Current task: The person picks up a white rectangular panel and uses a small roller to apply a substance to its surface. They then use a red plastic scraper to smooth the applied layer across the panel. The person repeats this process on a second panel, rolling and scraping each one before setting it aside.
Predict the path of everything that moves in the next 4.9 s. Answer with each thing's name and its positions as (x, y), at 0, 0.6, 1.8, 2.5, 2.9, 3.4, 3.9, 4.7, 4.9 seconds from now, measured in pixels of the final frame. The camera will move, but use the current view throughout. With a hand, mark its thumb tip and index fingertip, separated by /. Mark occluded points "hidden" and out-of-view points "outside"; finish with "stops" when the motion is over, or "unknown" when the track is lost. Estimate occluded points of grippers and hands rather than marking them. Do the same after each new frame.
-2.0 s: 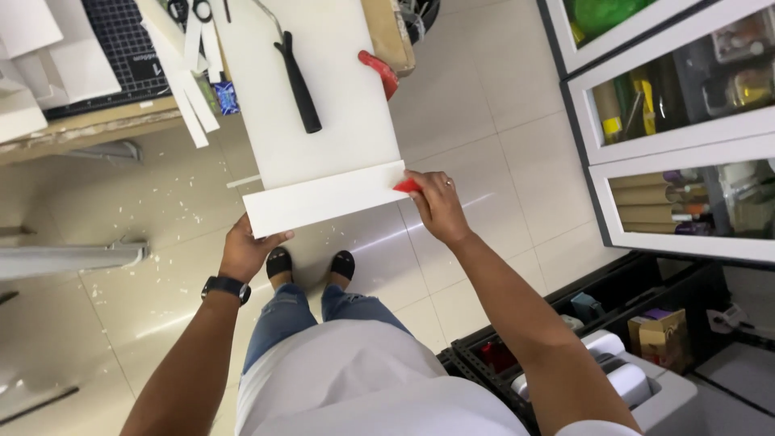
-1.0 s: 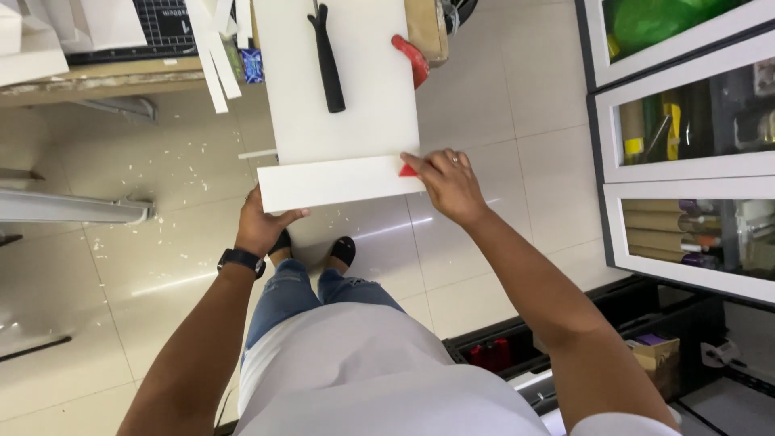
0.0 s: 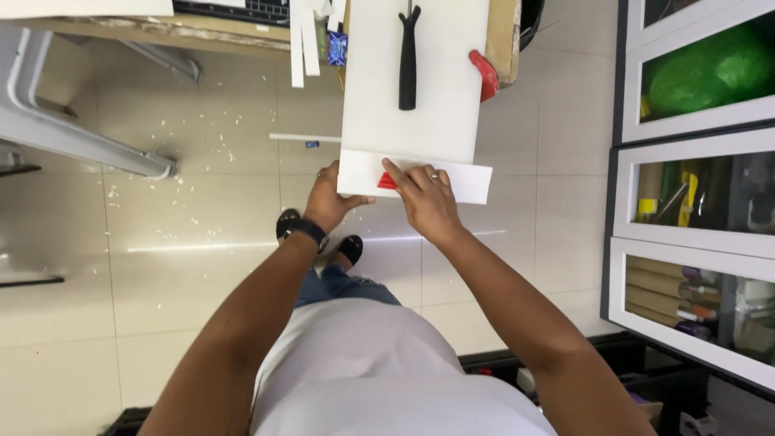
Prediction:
red plastic scraper: (387, 180) (348, 177) (359, 170) (329, 165) (461, 180) (358, 178) (400, 180) (455, 195) (471, 192)
left hand: (373, 201)/(351, 170) (369, 198)/(350, 170) (372, 200)/(350, 171) (360, 198)/(350, 174) (365, 199)/(349, 172) (358, 194)/(348, 170) (361, 197)/(350, 169) stops
right hand: (398, 185)/(384, 161) (363, 187)/(344, 167) (372, 176)/(356, 156) (347, 177)/(333, 149) (447, 198)/(462, 180) (381, 202)/(389, 182) (403, 202)/(408, 176) (454, 209)/(471, 187) (470, 204)/(494, 187)

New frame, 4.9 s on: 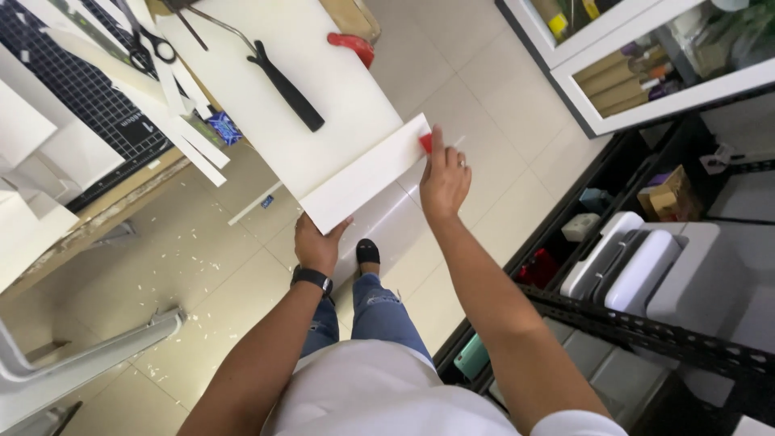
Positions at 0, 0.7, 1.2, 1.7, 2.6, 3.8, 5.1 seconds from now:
white rectangular panel: (369, 173) (371, 172) (371, 174) (371, 173) (372, 171) (359, 186) (359, 185)
red plastic scraper: (427, 143) (435, 138) (398, 164) (341, 203) (321, 217) (437, 127) (379, 162)
left hand: (353, 217)/(319, 208) (353, 217)/(321, 207) (352, 219)/(318, 205) (339, 225)/(319, 207) (339, 222)/(320, 209) (342, 226)/(309, 219) (350, 220)/(306, 217)
right hand: (434, 153)/(441, 126) (431, 156)/(437, 132) (402, 179)/(402, 155) (346, 221)/(343, 196) (342, 221)/(334, 198) (444, 133)/(438, 109) (390, 161)/(368, 155)

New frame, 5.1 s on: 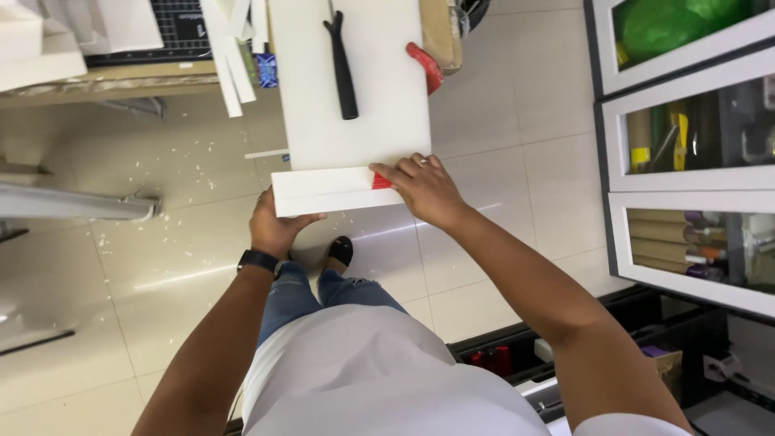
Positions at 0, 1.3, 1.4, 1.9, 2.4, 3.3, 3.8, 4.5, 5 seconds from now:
white rectangular panel: (351, 190) (365, 189) (371, 184) (370, 186) (368, 187) (366, 186) (367, 187) (370, 185) (376, 186)
red plastic scraper: (381, 180) (379, 191) (382, 188) (302, 196) (349, 191) (444, 183) (366, 194) (308, 201) (316, 200)
left hand: (323, 216)/(286, 189) (323, 216)/(299, 190) (323, 216)/(300, 191) (317, 216)/(301, 192) (322, 215)/(301, 190) (324, 214)/(297, 188) (317, 214)/(297, 191) (310, 216)/(300, 186) (312, 217)/(304, 187)
right hand: (392, 186)/(374, 168) (374, 208)/(386, 184) (371, 210)/(388, 187) (326, 217)/(330, 191) (366, 210)/(368, 187) (432, 198)/(454, 179) (363, 211)/(377, 187) (304, 214)/(326, 193) (301, 216)/(324, 193)

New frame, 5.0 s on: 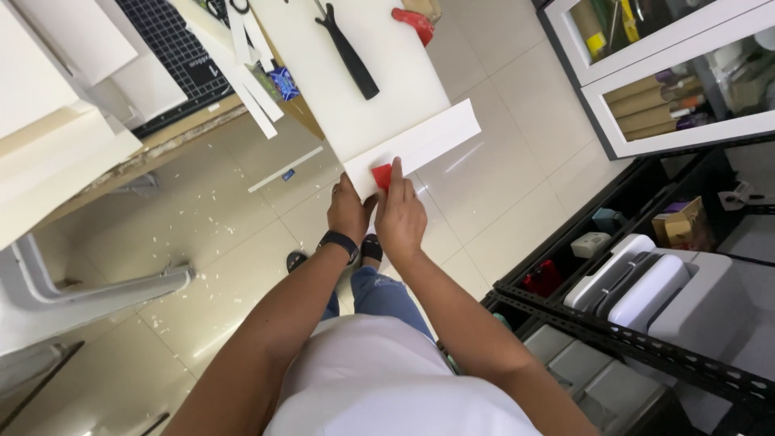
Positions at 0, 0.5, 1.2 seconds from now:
white rectangular panel: (413, 149) (410, 147) (414, 215)
red plastic scraper: (383, 176) (433, 142) (503, 108)
left hand: (368, 202)/(350, 178) (382, 190)/(354, 177) (376, 259)/(364, 244)
right hand: (375, 196)/(389, 166) (439, 165)/(441, 144) (493, 123)/(513, 95)

